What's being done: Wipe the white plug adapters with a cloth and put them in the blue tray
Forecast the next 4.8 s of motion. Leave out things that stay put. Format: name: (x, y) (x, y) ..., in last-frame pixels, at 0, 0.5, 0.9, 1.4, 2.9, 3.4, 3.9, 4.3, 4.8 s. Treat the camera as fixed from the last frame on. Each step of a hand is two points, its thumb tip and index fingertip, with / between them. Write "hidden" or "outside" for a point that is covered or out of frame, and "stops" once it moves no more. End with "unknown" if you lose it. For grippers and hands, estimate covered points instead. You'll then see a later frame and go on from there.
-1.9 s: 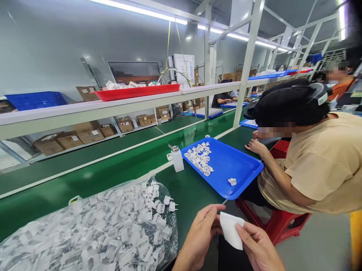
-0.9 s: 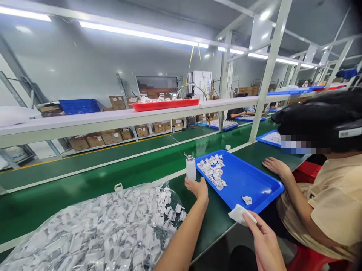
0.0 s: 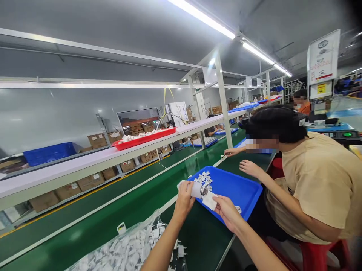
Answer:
white cloth: (210, 201) (211, 203) (211, 203) (211, 204) hidden hidden outside (210, 253) (207, 255)
translucent bottle with metal cap: (192, 189) (193, 188) (193, 187) (194, 189) (180, 194) stops
white plug adapter: (181, 251) (181, 251) (181, 251) (181, 251) (181, 251) (186, 253) (207, 247) stops
left hand: (191, 196)/(196, 183) (189, 192)/(198, 183) (191, 191)/(199, 183) (191, 196)/(198, 185) (185, 231)/(184, 223) (183, 254)/(190, 254) (202, 268)/(200, 243) outside/(199, 256) outside/(201, 257)

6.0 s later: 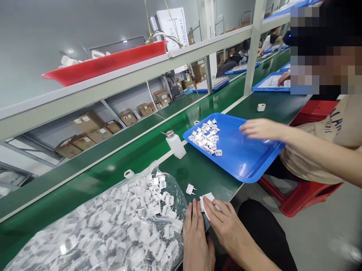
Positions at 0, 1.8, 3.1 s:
white cloth: (207, 203) hidden (205, 194)
left hand: (202, 242)/(200, 203) (199, 205)/(195, 190) (204, 225)/(201, 195)

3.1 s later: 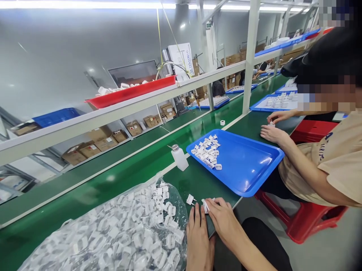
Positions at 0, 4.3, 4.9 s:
white cloth: (206, 205) (247, 239) (213, 212)
white plug adapter: (190, 199) (196, 204) hidden
left hand: (205, 237)/(203, 207) (191, 212)/(198, 199) (205, 238)/(203, 212)
right hand: (209, 211)/(200, 201) (251, 235)/(245, 237) (218, 228)/(210, 210)

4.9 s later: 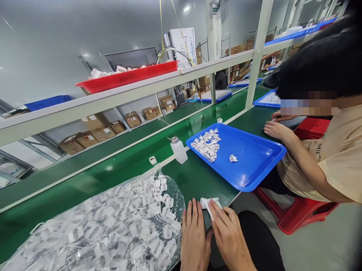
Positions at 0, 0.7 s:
right hand: (215, 221)/(208, 203) (209, 213)/(200, 200)

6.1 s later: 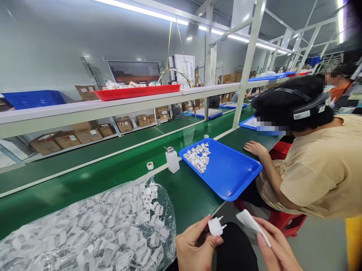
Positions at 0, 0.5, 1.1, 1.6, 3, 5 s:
white plug adapter: (215, 227) (220, 239) (222, 236) hidden (220, 238) (227, 180)
left hand: (218, 234)/(211, 217) (220, 235)/(224, 231) (221, 229)/(225, 232) (219, 232)/(224, 228) (219, 233)/(224, 238) (155, 219)/(161, 212)

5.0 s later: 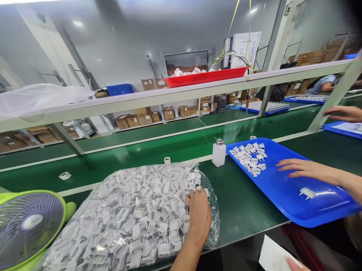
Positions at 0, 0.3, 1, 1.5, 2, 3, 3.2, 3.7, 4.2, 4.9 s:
white cloth: hidden (277, 260) (283, 251) (249, 210) (244, 207) (249, 203) (250, 201) (250, 204) (245, 210) (245, 208)
white plug adapter: hidden hidden (245, 206) (242, 210) (241, 210) (240, 210) (240, 209) (243, 208) (241, 213) (241, 213)
left hand: (200, 199)/(206, 195) (210, 197)/(217, 197) (244, 222)/(259, 227) (238, 210)/(248, 206) (236, 214)/(247, 214) (237, 214)/(242, 210) (238, 213)/(244, 209) (239, 212)/(246, 208) (236, 217)/(246, 212) (239, 217)/(247, 215)

